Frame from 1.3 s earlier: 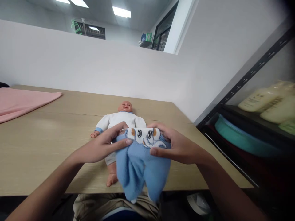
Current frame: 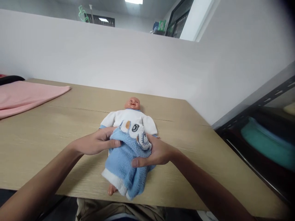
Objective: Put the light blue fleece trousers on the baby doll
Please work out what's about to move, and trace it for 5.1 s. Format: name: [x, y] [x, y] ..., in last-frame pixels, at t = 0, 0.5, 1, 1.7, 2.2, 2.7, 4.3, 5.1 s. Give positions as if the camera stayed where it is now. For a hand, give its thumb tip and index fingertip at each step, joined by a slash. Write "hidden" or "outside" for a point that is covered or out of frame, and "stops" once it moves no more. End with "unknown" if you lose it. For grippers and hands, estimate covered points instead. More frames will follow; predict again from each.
light blue fleece trousers: [129, 157] [132, 160] [132, 168] [129, 185] [129, 186] [129, 182] [131, 175] [127, 155]
left hand: [123, 143]/[123, 146] [116, 143]/[115, 150] [117, 149]/[121, 156] [118, 163]/[117, 171] [112, 172]/[117, 158] [112, 169]/[117, 159] [115, 167]/[112, 155] [113, 148]/[115, 146]

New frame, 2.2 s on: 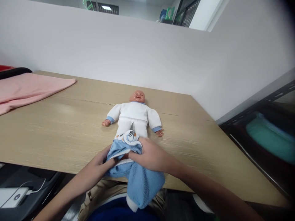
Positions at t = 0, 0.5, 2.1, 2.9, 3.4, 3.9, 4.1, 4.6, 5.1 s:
light blue fleece trousers: [136, 169] [135, 167] [137, 161] [133, 143] [137, 146] [140, 142] [139, 142] [140, 143] [139, 147]
left hand: [120, 157]/[124, 146] [120, 155]/[123, 147] [122, 153]/[119, 143] [120, 137]/[122, 136] [116, 131]/[118, 130] [143, 136]/[141, 133] [141, 133]/[142, 131] [144, 137]/[142, 136] [142, 136]/[142, 138]

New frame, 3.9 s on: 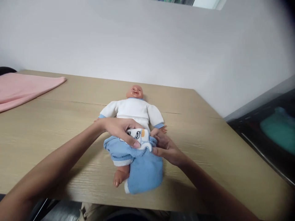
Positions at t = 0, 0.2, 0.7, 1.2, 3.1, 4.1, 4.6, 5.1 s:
light blue fleece trousers: [137, 157] [136, 154] [137, 156] [135, 162] [139, 143] [140, 148] [147, 152] [153, 160]
left hand: [139, 150]/[137, 144] [137, 143]/[139, 139] [141, 148]/[140, 145] [139, 148]/[140, 148] [127, 149]/[131, 147] [137, 155]/[138, 154] [149, 179]/[157, 164] [151, 169]/[155, 156]
right hand: [151, 151]/[151, 143] [146, 151]/[147, 143] [148, 164]/[154, 158] [153, 176]/[152, 167] [152, 145]/[143, 145] [161, 160]/[147, 152] [151, 161]/[152, 149] [153, 174]/[156, 152]

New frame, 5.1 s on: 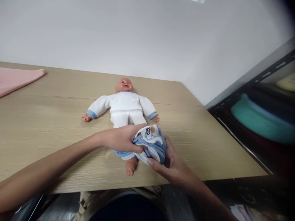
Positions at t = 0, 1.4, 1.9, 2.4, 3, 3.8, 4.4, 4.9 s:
light blue fleece trousers: [147, 144] [143, 151] [140, 146] [139, 142] [132, 137] [129, 124] [130, 126] [131, 124]
left hand: [145, 152]/[148, 141] [140, 150]/[143, 136] [139, 149]/[141, 141] [148, 154]/[140, 139] [117, 131]/[117, 130] [119, 107]/[116, 109] [116, 108]/[115, 112] [120, 109]/[119, 110]
right hand: [147, 156]/[149, 138] [148, 155]/[153, 148] [151, 149]/[152, 144] [154, 146]/[151, 136] [144, 118]/[143, 119] [140, 104]/[140, 109] [143, 109]/[140, 111] [140, 110]/[144, 111]

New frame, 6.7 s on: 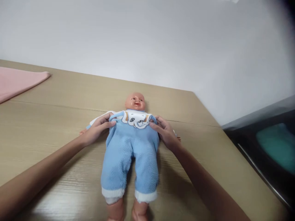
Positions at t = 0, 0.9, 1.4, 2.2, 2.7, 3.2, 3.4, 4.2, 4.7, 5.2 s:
left hand: [117, 121]/[116, 123] [108, 124]/[109, 124] [105, 129]/[107, 128] [109, 110]/[108, 114] [118, 105]/[117, 108] unknown
right hand: [149, 123]/[148, 121] [110, 121]/[102, 119] [122, 113]/[109, 109] [117, 113]/[121, 114] [121, 108]/[125, 112] [122, 108]/[127, 110] [124, 110]/[127, 112] [163, 139]/[165, 127] [164, 128]/[170, 118] [148, 124]/[146, 119]

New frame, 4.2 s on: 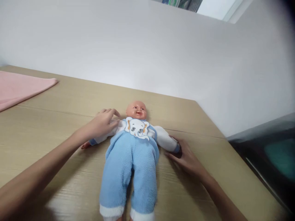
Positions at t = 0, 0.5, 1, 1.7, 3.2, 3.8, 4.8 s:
left hand: [121, 122]/[120, 120] [154, 129]/[151, 128] [153, 134]/[156, 133] [154, 130]/[151, 130] [145, 122]/[145, 122] [142, 123]/[145, 123] [116, 138]/[115, 139]
right hand: [166, 150]/[169, 137] [168, 139]/[174, 129] [152, 134]/[150, 130] [160, 134]/[156, 135] [152, 122]/[149, 127] [167, 142]/[158, 132] [156, 144]/[156, 144]

